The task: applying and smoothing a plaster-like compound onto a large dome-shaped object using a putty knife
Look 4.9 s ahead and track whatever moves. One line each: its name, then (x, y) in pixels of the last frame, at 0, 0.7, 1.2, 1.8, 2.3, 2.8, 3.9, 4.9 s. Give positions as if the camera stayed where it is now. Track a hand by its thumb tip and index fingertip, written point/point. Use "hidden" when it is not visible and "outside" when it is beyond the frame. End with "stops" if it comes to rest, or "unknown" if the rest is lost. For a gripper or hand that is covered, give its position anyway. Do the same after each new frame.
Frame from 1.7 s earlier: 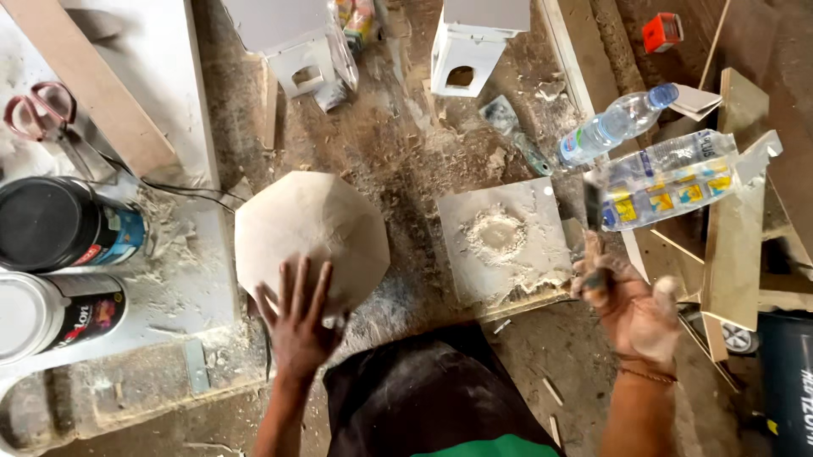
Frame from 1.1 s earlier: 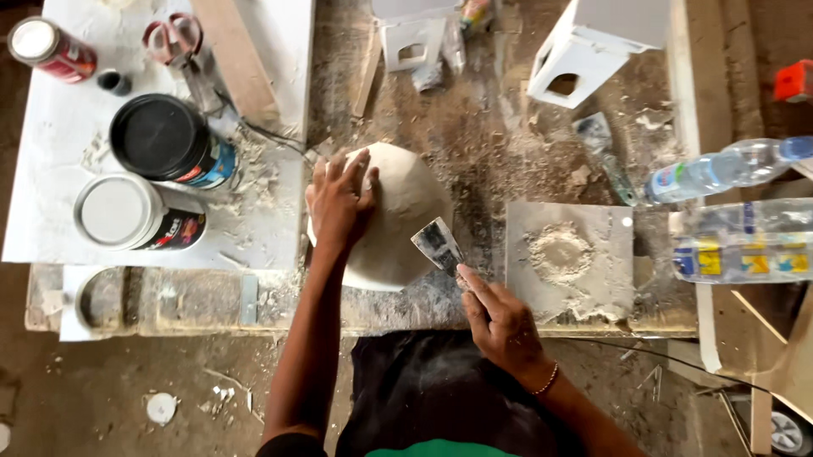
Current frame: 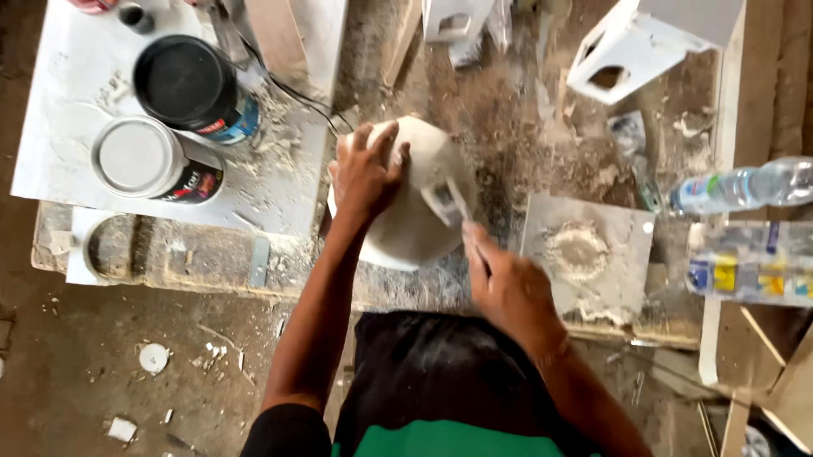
metal putty knife: (460, 221) (491, 243) (443, 256) (439, 248) (437, 206) (433, 239) (446, 219) (449, 224)
left hand: (406, 146)/(395, 128) (432, 264)/(432, 253) (409, 150)/(378, 124) (408, 145)/(380, 121) (410, 148)/(381, 124) (406, 155)/(381, 125) (413, 148)/(379, 130) (411, 156)/(379, 126)
right hand: (471, 252)/(467, 221) (502, 268)/(503, 222) (447, 277)/(442, 236) (445, 273)/(437, 229) (439, 232)/(438, 185) (437, 256)/(436, 212) (444, 227)/(445, 195) (451, 232)/(449, 199)

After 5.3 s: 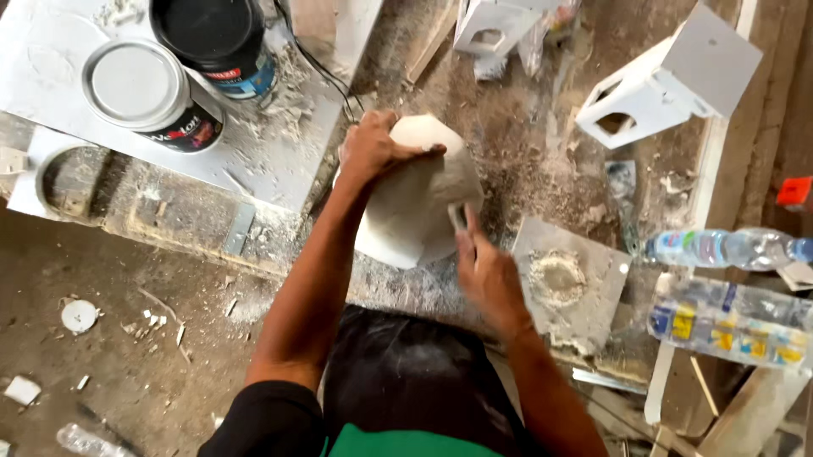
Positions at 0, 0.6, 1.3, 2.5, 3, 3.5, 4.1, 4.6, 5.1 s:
metal putty knife: (464, 228) (459, 227) (488, 210) (463, 208) (458, 201) (449, 237) (444, 196) (515, 226) (524, 257)
left hand: (431, 157)/(402, 124) (432, 158)/(405, 120) (429, 152)/(404, 117) (444, 148)/(401, 116) (445, 148)/(400, 123) (437, 152)/(405, 125) (435, 151)/(408, 117) (454, 242)/(468, 190) (457, 248)/(475, 210)
right hand: (460, 240)/(464, 211) (460, 237)/(459, 205) (486, 219)/(470, 192) (460, 219)/(442, 198) (455, 219)/(435, 191) (435, 258)/(452, 253) (441, 204)/(446, 168) (509, 210)/(514, 186) (536, 230)/(518, 246)

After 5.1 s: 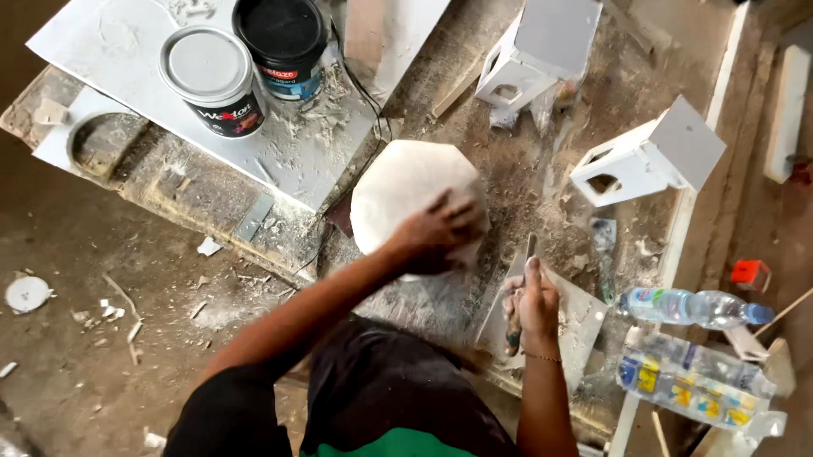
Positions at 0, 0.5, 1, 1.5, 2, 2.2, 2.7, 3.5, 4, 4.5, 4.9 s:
white plaster dome: (418, 207) (419, 216) (484, 186) (505, 197) (483, 204) (481, 209) (468, 215) (471, 211) (495, 211) (503, 201) (504, 203)
metal putty knife: (523, 286) (496, 251) (591, 230) (613, 264) (593, 286) (581, 286) (540, 241) (543, 230) (581, 215) (523, 242) (536, 213)
left hand: (463, 268)/(484, 236) (375, 180)/(372, 165) (382, 142)/(422, 139) (383, 134)/(422, 97) (396, 159)/(429, 155) (386, 167)/(419, 176) (414, 189)/(435, 176) (505, 186)/(517, 137) (490, 145)/(468, 166) (493, 129)/(481, 166) (483, 140)/(486, 166)
right hand: (538, 262)/(518, 276) (488, 236)/(483, 254) (583, 225)/(548, 237) (602, 271)/(595, 232) (551, 273)/(545, 304) (528, 281)/(526, 276) (519, 233)/(517, 262) (521, 227)/(511, 230) (561, 205)/(576, 205) (512, 274)/(525, 227) (528, 240)/(527, 204)

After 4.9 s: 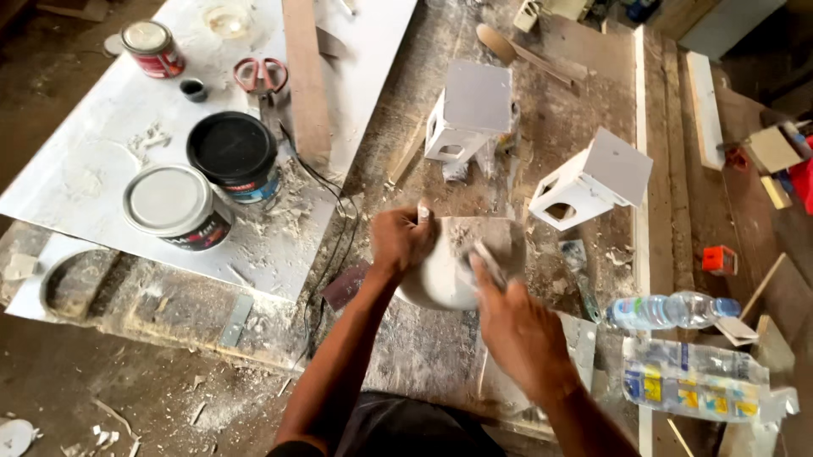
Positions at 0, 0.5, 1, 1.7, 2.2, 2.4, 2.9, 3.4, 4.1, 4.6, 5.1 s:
white plaster dome: (460, 261) (455, 263) (459, 260) (457, 261) (460, 255) (462, 262) (469, 262) (464, 251) (439, 271) (420, 275) (417, 273)
metal putty knife: (486, 270) (487, 242) (480, 291) (480, 269) (504, 252) (503, 274) (531, 221) (516, 284) (531, 280) (483, 288) (471, 264)
left hand: (426, 210)/(436, 231) (431, 213)/(436, 226) (432, 207)/(429, 231) (429, 209)/(433, 224) (429, 213)/(436, 231) (428, 217)/(436, 237) (424, 211)/(427, 238) (476, 290)/(467, 204) (435, 304)/(393, 226) (403, 250)/(399, 245) (397, 231)/(367, 262)
right hand: (485, 298)/(477, 263) (485, 261)/(485, 234) (480, 315)/(474, 276) (480, 298)/(473, 261) (488, 271)/(492, 236) (500, 294)/(502, 254) (528, 234)/(534, 206) (513, 302)/(514, 262) (515, 248)/(530, 238) (454, 276)/(472, 244) (468, 275)/(478, 234)

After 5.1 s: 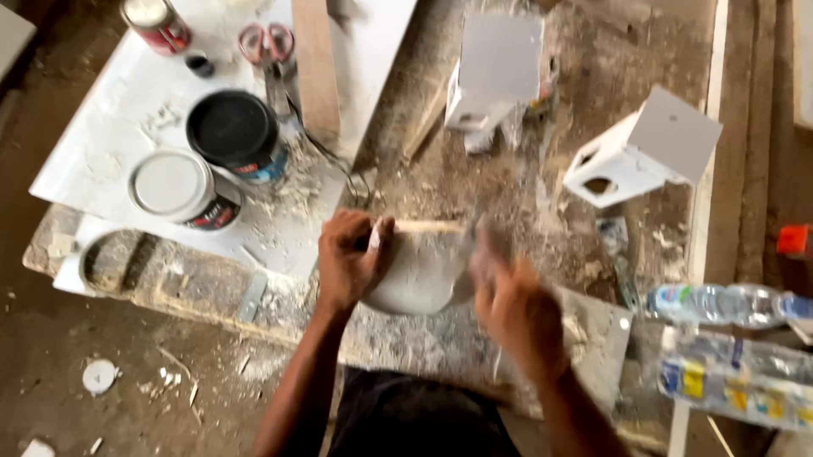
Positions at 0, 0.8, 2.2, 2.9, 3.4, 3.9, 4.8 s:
white plaster dome: (417, 267) (428, 242) (436, 292) (464, 301) (455, 303) (453, 302) (445, 300)
metal putty knife: (480, 254) (466, 271) (503, 336) (503, 318) (503, 326) (469, 331) (483, 300)
left hand: (393, 221)/(364, 253) (387, 187)/(365, 226) (454, 206)/(473, 217) (502, 244)/(507, 262) (504, 249)/(507, 262) (520, 266)/(520, 275) (515, 256)/(516, 274)
right hand: (477, 266)/(490, 220) (458, 289)/(473, 249) (491, 369)/(515, 295) (492, 335)/(502, 289) (497, 350)/(503, 301) (461, 358)/(459, 309) (472, 321)/(479, 272)

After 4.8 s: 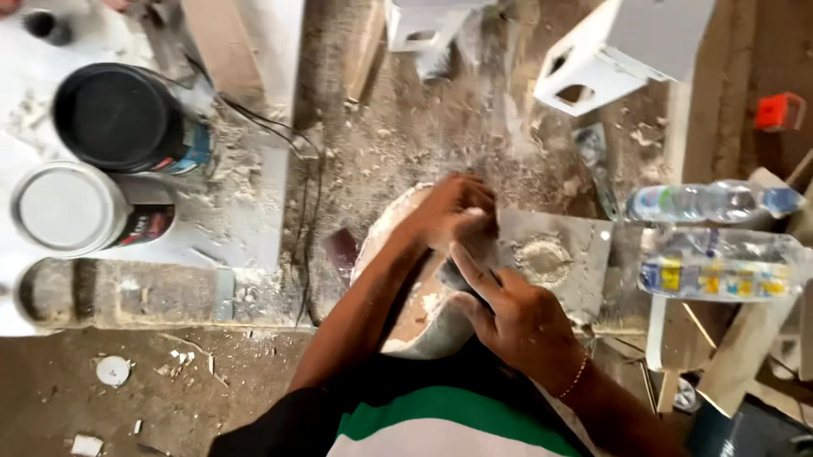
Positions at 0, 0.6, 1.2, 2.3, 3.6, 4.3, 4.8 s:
white plaster dome: (426, 282) (400, 268) (395, 270) (419, 277) (400, 320) (394, 361) (400, 341)
metal putty knife: (465, 278) (488, 261) (456, 290) (487, 221) (494, 309) (455, 348) (451, 318)
left hand: (494, 224)/(498, 239) (342, 224)/(386, 204) (317, 290)/(359, 247) (454, 334)/(428, 262) (365, 309)/(365, 275) (393, 282)/(379, 311) (354, 253)/(362, 281)
right hand: (456, 302)/(457, 249) (448, 298)/(504, 217) (450, 302)/(470, 251) (491, 231)/(488, 184) (494, 302)/(485, 257) (461, 372)/(441, 318) (466, 346)/(436, 290)

